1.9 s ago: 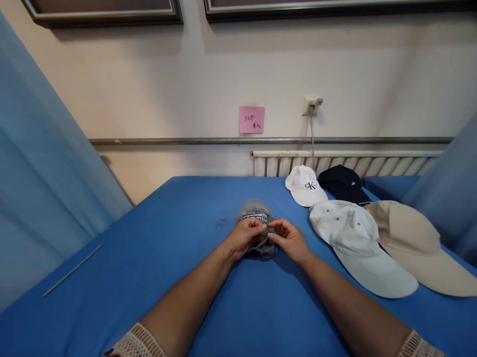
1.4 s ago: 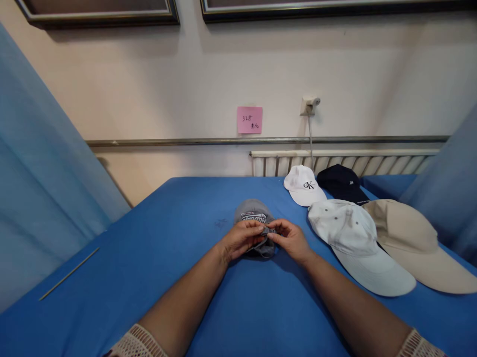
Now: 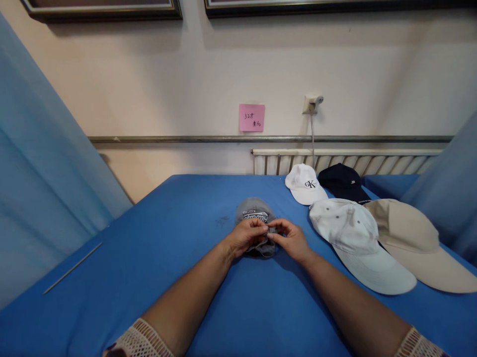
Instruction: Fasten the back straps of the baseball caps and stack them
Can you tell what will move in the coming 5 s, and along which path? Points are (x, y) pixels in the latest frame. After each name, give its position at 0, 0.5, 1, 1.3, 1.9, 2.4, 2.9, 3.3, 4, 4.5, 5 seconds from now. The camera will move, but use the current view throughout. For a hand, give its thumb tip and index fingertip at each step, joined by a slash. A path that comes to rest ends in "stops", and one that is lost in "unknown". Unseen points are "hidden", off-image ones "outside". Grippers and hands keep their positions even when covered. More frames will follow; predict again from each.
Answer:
gray baseball cap with white lettering: (256, 224) (257, 222) (257, 223) (257, 223) (257, 222) (257, 222) (257, 222) (260, 232) (260, 232) (255, 238) (254, 233)
left hand: (269, 228)/(265, 231) (274, 233)/(267, 221) (273, 235)/(273, 228) (272, 233)/(272, 221) (272, 235)/(274, 219) (272, 235)/(273, 229) (272, 235)/(270, 231) (265, 236)/(265, 235) (258, 234)/(261, 231) (255, 215)/(253, 212) (249, 209)/(245, 208)
right hand: (268, 235)/(269, 227) (273, 226)/(273, 228) (276, 225)/(277, 229) (279, 222)/(279, 225) (273, 233)/(275, 227) (279, 226)/(282, 231) (272, 237)/(273, 232) (274, 235)/(281, 247) (270, 237)/(276, 243) (265, 245)/(270, 241) (279, 223)/(282, 230)

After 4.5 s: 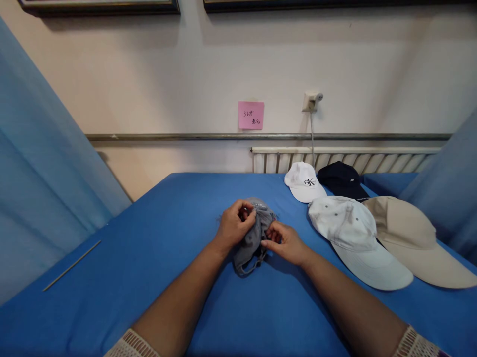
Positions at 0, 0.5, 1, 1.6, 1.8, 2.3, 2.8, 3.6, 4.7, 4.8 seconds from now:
gray baseball cap with white lettering: (254, 235) (253, 230) (256, 237) (256, 238) (259, 234) (261, 238) (259, 240) (259, 240) (262, 243) (263, 240)
left hand: (254, 213)/(252, 210) (247, 206)/(244, 205) (257, 213)/(253, 210) (256, 212)/(253, 209) (253, 211)/(250, 209) (259, 219)/(259, 214) (264, 220)/(263, 215) (261, 218)/(259, 214) (240, 210)/(239, 204) (233, 210)/(233, 205)
right hand: (264, 242)/(269, 239) (278, 221)/(280, 228) (270, 233)/(271, 225) (263, 242)/(266, 240) (274, 230)/(277, 235) (272, 233)/(277, 239) (264, 238)/(266, 245) (264, 235)/(270, 239) (278, 227)/(279, 232) (284, 222)/(284, 226)

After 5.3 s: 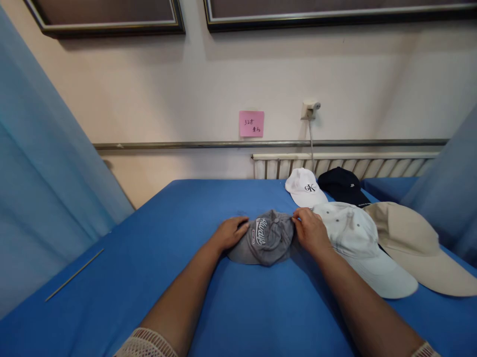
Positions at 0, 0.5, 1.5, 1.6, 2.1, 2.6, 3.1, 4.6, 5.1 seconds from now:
gray baseball cap with white lettering: (264, 239) (270, 260) (269, 255) (269, 253) (274, 243) (274, 247) (274, 246) (272, 251) (272, 251)
left hand: (247, 224)/(248, 222) (272, 245)/(268, 236) (266, 230)/(263, 231) (265, 227)/(261, 228) (262, 222)/(261, 227) (256, 232)/(256, 228) (258, 227)/(256, 221) (253, 222)/(254, 220) (250, 216)/(248, 220)
right hand: (296, 219)/(294, 220) (297, 217)/(295, 217) (301, 215)/(299, 212) (300, 215)/(297, 212) (288, 222)/(289, 218) (287, 224)/(288, 221) stops

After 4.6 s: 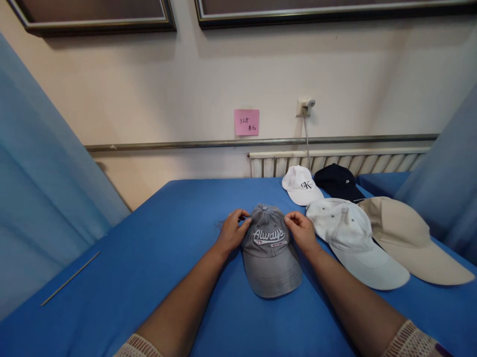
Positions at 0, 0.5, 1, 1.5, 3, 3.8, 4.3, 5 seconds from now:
gray baseball cap with white lettering: (269, 249) (269, 249) (269, 248) (270, 246) (287, 206) (283, 209) stops
left hand: (250, 221)/(250, 219) (246, 215)/(245, 219) (255, 217)/(255, 208) (266, 209)/(266, 209) (284, 184)/(284, 185) (270, 226)/(267, 237) (271, 231)/(270, 245) (250, 200)/(219, 173)
right hand: (285, 218)/(286, 221) (283, 219)/(284, 222) (282, 219)/(283, 223) (286, 214)/(285, 217) (279, 233)/(272, 232) (276, 238)/(270, 239) (278, 241)/(271, 244) (312, 198)/(348, 170)

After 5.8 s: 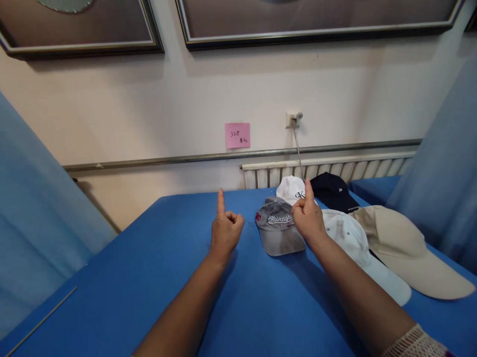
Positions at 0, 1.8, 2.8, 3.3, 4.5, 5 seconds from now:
gray baseball cap with white lettering: (279, 226) (249, 236) (244, 236) stops
right hand: (298, 209)/(307, 181) (270, 245)/(272, 230) (265, 252)/(270, 246) (267, 250)/(264, 242) (263, 250)/(268, 250) (266, 252)/(266, 252)

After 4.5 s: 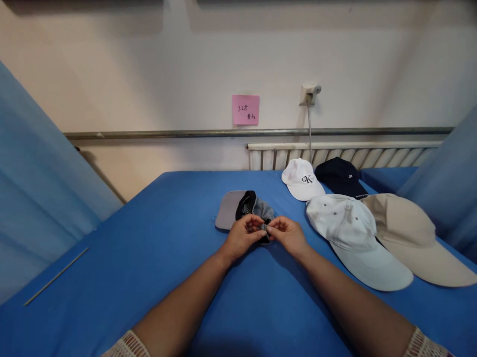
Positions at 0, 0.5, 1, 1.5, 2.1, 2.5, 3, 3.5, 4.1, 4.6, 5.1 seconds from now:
left hand: (267, 234)/(263, 224) (264, 235)/(263, 227) (266, 239)/(265, 231) (266, 239)/(265, 231) (267, 235)/(261, 230) (264, 235)/(265, 233) (266, 234)/(260, 230) (264, 230)/(261, 230) (259, 220)/(258, 226) (254, 219)/(249, 222) (239, 210)/(238, 216)
right hand: (266, 227)/(270, 228) (268, 229)/(268, 229) (265, 232)/(267, 234) (265, 231)/(270, 231) (266, 237)/(263, 228) (268, 236)/(264, 232) (267, 237)/(262, 227) (266, 238)/(263, 230) (266, 235)/(263, 226) (266, 251)/(261, 242) (258, 265)/(263, 263)

